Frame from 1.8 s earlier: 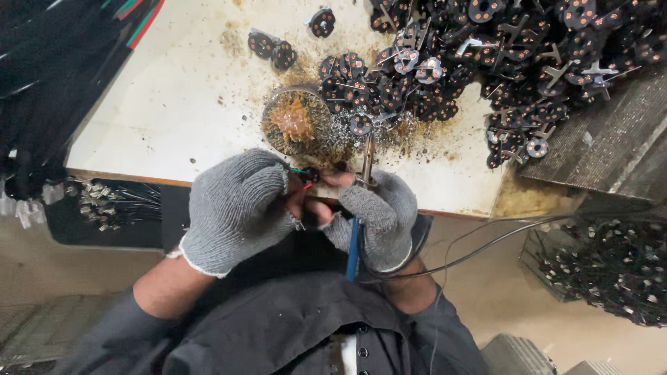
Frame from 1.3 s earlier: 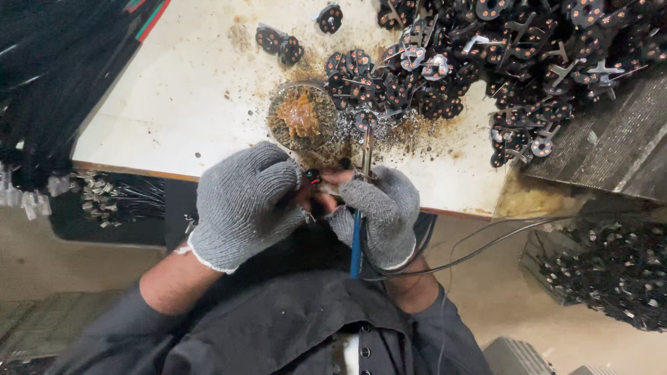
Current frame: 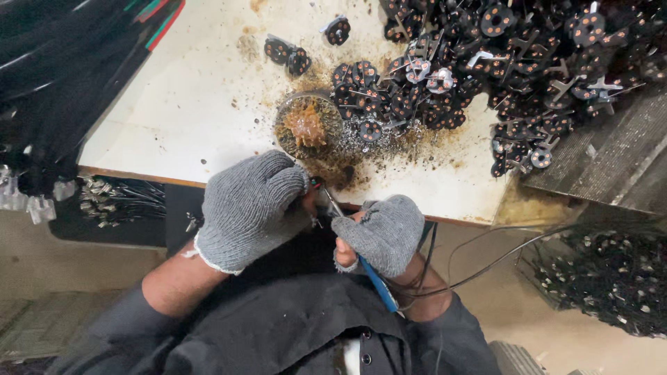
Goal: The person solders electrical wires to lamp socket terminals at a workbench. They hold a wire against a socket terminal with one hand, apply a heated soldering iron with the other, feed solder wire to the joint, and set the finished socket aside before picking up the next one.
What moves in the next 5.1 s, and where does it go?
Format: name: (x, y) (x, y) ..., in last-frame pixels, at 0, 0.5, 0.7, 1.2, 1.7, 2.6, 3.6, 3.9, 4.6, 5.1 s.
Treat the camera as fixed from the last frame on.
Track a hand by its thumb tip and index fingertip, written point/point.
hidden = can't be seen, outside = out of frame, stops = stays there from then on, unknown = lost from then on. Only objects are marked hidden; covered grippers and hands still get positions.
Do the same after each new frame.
blue-handled soldering iron: (360, 250) (368, 249) (363, 249) (364, 250) (376, 248) (405, 206) (372, 208) (378, 242) (385, 247) (409, 223)
black cable with red and green wires: (312, 186) (315, 186) (316, 185) (314, 185) (316, 185) (315, 185) (316, 182) (315, 184) (303, 190) (277, 211)
round black socket with terminals: (370, 131) (370, 131) (370, 131) (370, 131) (370, 131) (354, 175) (351, 163) stops
left hand: (313, 201)/(298, 193) (314, 204)/(301, 190) (315, 200)/(302, 192) (314, 194)/(301, 190) (314, 196)/(301, 192) (313, 200)/(303, 190) (316, 197)/(303, 188) (316, 195)/(302, 190) (286, 213)/(294, 200) (251, 220)/(261, 201)
right hand: (337, 246)/(334, 229) (345, 237)/(345, 224) (341, 239)/(340, 226) (339, 247)/(336, 228) (346, 242)/(358, 226) (363, 188)/(369, 177) (350, 186)/(350, 178) (345, 246)/(357, 219) (356, 240)/(363, 223) (386, 235)/(386, 202)

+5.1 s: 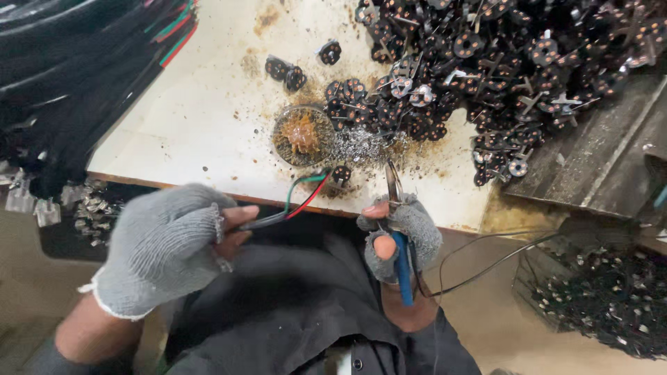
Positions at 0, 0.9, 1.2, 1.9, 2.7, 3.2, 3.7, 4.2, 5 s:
blue-handled soldering iron: (399, 231) (371, 204) (370, 211) (369, 213) (394, 228) (397, 238) (391, 238) (403, 238) (388, 229)
black cable with red and green wires: hidden hidden hidden hidden (302, 236) (311, 217) (312, 216) (298, 226) (302, 219)
left hand: (248, 226)/(257, 207) (390, 351)/(401, 333) outside/(417, 353) (127, 113)/(101, 112) (282, 254)/(275, 237) (301, 228)/(297, 221) (310, 230)/(307, 217) stops
right hand: (377, 241)/(377, 212) (344, 198)/(347, 193) (340, 207)/(342, 190) (340, 195)/(346, 181) (331, 226)/(336, 218) (331, 224)/(343, 220) (330, 228)/(341, 224) (343, 237)/(349, 222) (330, 224)/(354, 220)

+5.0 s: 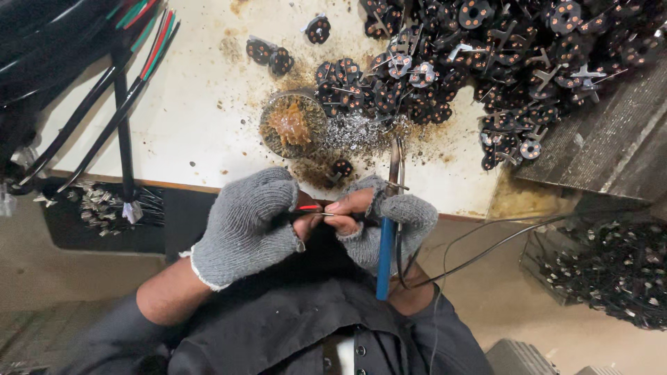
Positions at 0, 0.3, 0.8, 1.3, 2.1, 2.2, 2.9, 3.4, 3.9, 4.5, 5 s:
blue-handled soldering iron: (390, 218) (400, 232) (378, 204) (374, 208) (375, 245) (375, 247) (368, 253) (371, 250) (375, 248) (371, 254) (372, 253)
round black socket with terminals: (342, 169) (342, 169) (341, 176) (327, 181) stops
black cable with red and green wires: (300, 210) (251, 207) (247, 148) (284, 202) (310, 196) (310, 196) (316, 200) stops
left hand: (313, 224)/(303, 210) (279, 200)/(264, 203) (270, 154)/(245, 151) (299, 213)/(284, 206) (314, 202)/(297, 198) (313, 202)/(297, 199) (309, 205)/(300, 200) (314, 210)/(307, 189) (319, 216)/(307, 191) (315, 214)/(304, 195) (313, 213)/(305, 192)
right hand: (329, 214)/(354, 210) (341, 210)/(349, 208) (347, 194)/(348, 186) (330, 232)/(350, 194) (347, 251)/(355, 217) (346, 245)/(352, 222) (350, 249)/(344, 235) (352, 240)/(349, 228) (355, 240)/(357, 222) (349, 250)/(346, 229) (352, 244)/(346, 233)

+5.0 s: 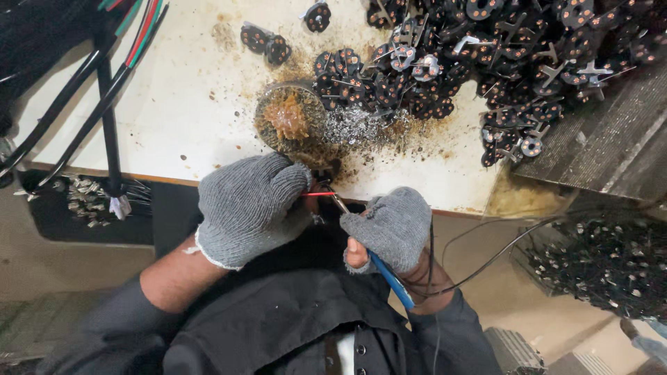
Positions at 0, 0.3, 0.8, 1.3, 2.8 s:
blue-handled soldering iron: (368, 248) (370, 247) (369, 238) (368, 240) (389, 217)
left hand: (309, 208)/(300, 187) (309, 206)/(300, 187) (310, 206)/(300, 186) (310, 213)/(301, 187) (306, 223)/(304, 210)
right hand: (347, 238)/(341, 228) (348, 241)/(348, 224) (343, 232)/(350, 217) (342, 232)/(349, 213) (330, 207)/(348, 208)

